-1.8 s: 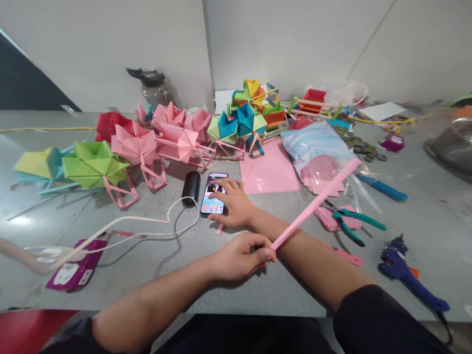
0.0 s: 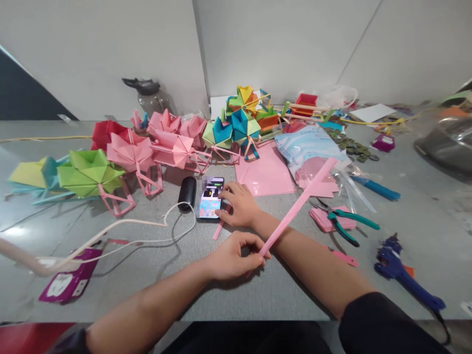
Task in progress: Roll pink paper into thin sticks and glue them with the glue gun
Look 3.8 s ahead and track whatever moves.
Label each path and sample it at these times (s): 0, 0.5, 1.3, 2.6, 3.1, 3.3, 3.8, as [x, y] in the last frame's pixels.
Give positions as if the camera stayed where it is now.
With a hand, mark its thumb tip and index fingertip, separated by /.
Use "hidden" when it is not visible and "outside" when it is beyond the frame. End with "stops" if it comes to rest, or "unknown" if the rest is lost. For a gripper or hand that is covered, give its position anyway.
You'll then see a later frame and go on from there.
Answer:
folded pink paper strip: [298, 206] [298, 205] [272, 205] [263, 222] [264, 235] [262, 237] [259, 243]
left hand: [267, 265]/[267, 262] [267, 265]/[268, 262] [268, 250]/[263, 247] [260, 235]/[259, 242] [266, 262]/[259, 258] [264, 261]/[257, 258] [263, 243]/[260, 252]
right hand: [216, 213]/[217, 200] [213, 217]/[215, 198] [260, 163]/[253, 169] [270, 213]/[271, 221] [272, 216]/[267, 220] [273, 215]/[266, 220] [269, 222]/[264, 227]

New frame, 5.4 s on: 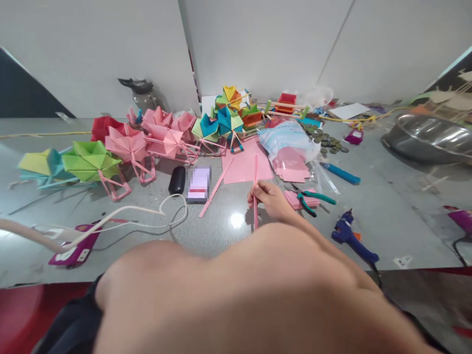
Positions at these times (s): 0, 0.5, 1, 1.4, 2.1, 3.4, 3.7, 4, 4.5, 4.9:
folded pink paper strip: [255, 205] [249, 219] [253, 231] [236, 252] [221, 253] [213, 237] [213, 237] [211, 234] [212, 230] [214, 229]
blue hot glue gun: [351, 240] [351, 240] [351, 240] [351, 240] [351, 240] [363, 228] [312, 218] [265, 197] [259, 200] [256, 203]
right hand: [245, 186]/[251, 198] [255, 217]/[260, 223] [283, 201]/[279, 211] [256, 226]/[257, 231] [258, 228]/[255, 225] [360, 236]/[357, 239] [300, 227]/[300, 220] [256, 208]/[260, 214] [256, 207]/[257, 218] [254, 210]/[256, 221]

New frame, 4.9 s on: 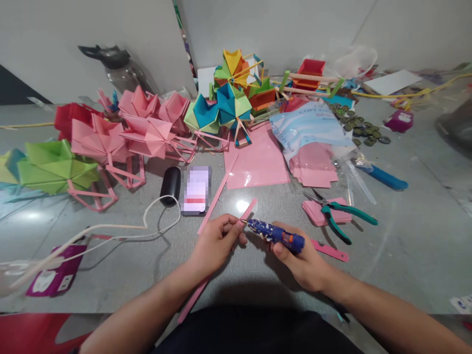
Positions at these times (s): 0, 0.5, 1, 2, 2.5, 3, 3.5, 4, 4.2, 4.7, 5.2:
folded pink paper strip: [218, 261] [218, 261] [217, 261] [215, 261] [219, 260] [221, 262] [222, 272] [176, 194] [180, 192] [214, 271] [226, 281]
blue hot glue gun: [276, 235] [279, 234] [284, 230] [291, 224] [341, 215] [383, 236] [416, 253] stops
left hand: [246, 221]/[244, 231] [246, 223]/[245, 231] [245, 225]/[244, 233] [244, 226]/[243, 235] [247, 226]/[243, 235] [252, 233]/[248, 248] [253, 261]/[251, 264] [200, 197]/[198, 169] [200, 193]/[200, 171] [242, 256]/[237, 264] [253, 272]/[249, 278]
right hand: [271, 245]/[272, 251] [272, 244]/[270, 247] [276, 239]/[273, 245] [283, 230]/[288, 244] [328, 225]/[313, 220] unknown

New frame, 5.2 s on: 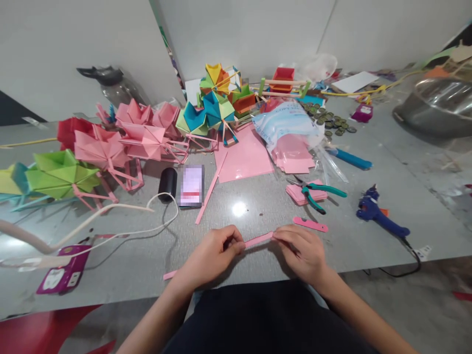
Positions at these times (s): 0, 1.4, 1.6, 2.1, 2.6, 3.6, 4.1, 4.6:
folded pink paper strip: [221, 255] [218, 252] [219, 252] [218, 252] [217, 252] [217, 276] [185, 298] [217, 244]
left hand: [245, 246]/[242, 252] [244, 242]/[241, 251] [243, 242]/[241, 250] [246, 243]/[254, 242] [246, 245]/[255, 247] [258, 281]/[248, 283] [222, 266]/[217, 271] [247, 215]/[237, 212]
right hand: [277, 236]/[272, 240] [271, 240]/[264, 243] [268, 243]/[262, 241] [262, 248]/[261, 240] [266, 244]/[265, 246] [265, 277]/[270, 283] [285, 256]/[281, 254] [237, 205]/[246, 212]

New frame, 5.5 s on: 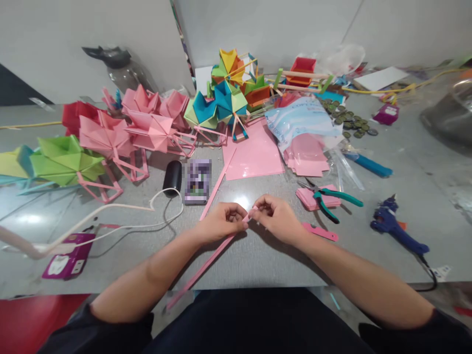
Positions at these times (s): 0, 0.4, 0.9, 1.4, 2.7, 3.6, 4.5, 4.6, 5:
folded pink paper strip: [214, 257] [216, 261] [218, 260] [211, 265] [207, 268] [206, 261] stops
left hand: [254, 228]/[246, 223] [254, 233]/[247, 228] [253, 228]/[247, 223] [253, 228]/[247, 225] [250, 240]/[243, 241] [252, 218]/[249, 234] [248, 216]/[243, 228] [248, 215]/[244, 229] [246, 211]/[244, 230]
right hand: [249, 211]/[254, 211] [246, 215]/[254, 219] [247, 212]/[252, 217] [253, 207]/[253, 217] [197, 212]/[192, 196] [189, 214]/[185, 188] [192, 209]/[196, 191] [191, 206]/[194, 187] [188, 206]/[190, 183]

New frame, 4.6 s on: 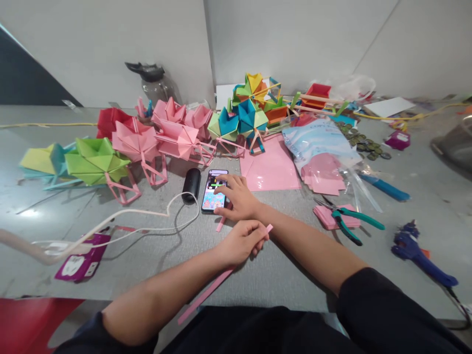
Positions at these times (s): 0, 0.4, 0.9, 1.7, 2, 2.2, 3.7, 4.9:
left hand: [270, 228]/[264, 242] [269, 223]/[265, 243] [270, 228]/[265, 242] [268, 231]/[266, 232] [270, 230]/[266, 236] [271, 232]/[264, 232] [273, 239]/[269, 241] [274, 227]/[264, 239]
right hand: [210, 214]/[212, 195] [206, 214]/[208, 191] [208, 214]/[209, 194] [210, 217]/[209, 199] [211, 215]/[211, 198] [211, 213]/[211, 197] [209, 214]/[208, 192] [217, 205]/[219, 195]

